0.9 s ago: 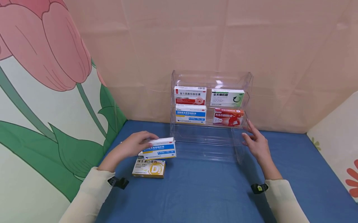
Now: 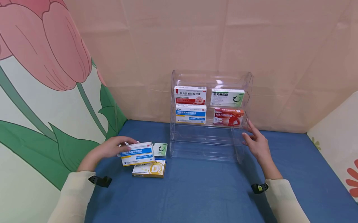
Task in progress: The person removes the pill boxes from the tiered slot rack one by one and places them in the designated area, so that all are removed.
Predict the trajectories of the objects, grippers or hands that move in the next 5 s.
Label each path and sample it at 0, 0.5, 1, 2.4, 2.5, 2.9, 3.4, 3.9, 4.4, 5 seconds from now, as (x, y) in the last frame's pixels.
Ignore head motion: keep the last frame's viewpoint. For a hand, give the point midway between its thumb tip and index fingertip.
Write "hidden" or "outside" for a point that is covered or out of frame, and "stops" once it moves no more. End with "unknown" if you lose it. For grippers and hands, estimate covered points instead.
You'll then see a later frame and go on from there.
white and blue pill box: (137, 154) (122, 159) (115, 163) stops
left hand: (132, 147) (117, 150) (109, 155) (116, 153) (119, 151) (133, 140) (145, 135) (158, 128) (169, 119) (180, 112)

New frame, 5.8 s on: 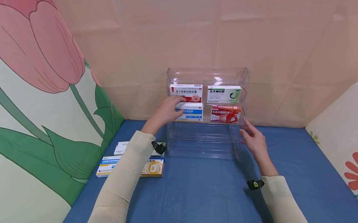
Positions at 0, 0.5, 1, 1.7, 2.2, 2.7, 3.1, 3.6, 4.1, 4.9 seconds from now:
white and blue pill box: (187, 112) (188, 112) (189, 111) (187, 106) (186, 115) (183, 128) (181, 135) (181, 142) (180, 149) (183, 160)
left hand: (182, 106) (183, 108) (184, 108) (181, 102) (180, 109) (178, 121) (176, 128) (175, 134) (175, 142) (178, 152)

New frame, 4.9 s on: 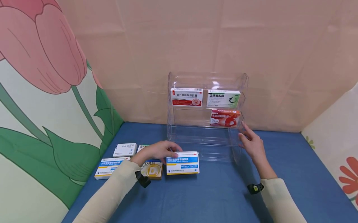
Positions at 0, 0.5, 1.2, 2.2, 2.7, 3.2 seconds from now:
white and blue pill box: (182, 163) (182, 168) (183, 173) stops
left hand: (178, 155) (178, 160) (179, 164) (209, 136) (218, 113) (219, 114)

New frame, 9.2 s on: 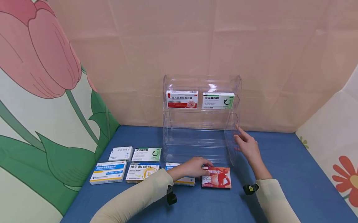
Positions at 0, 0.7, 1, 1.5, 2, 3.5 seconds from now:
left hand: (210, 171) (208, 163) (205, 154) (196, 135) (186, 112) (174, 94)

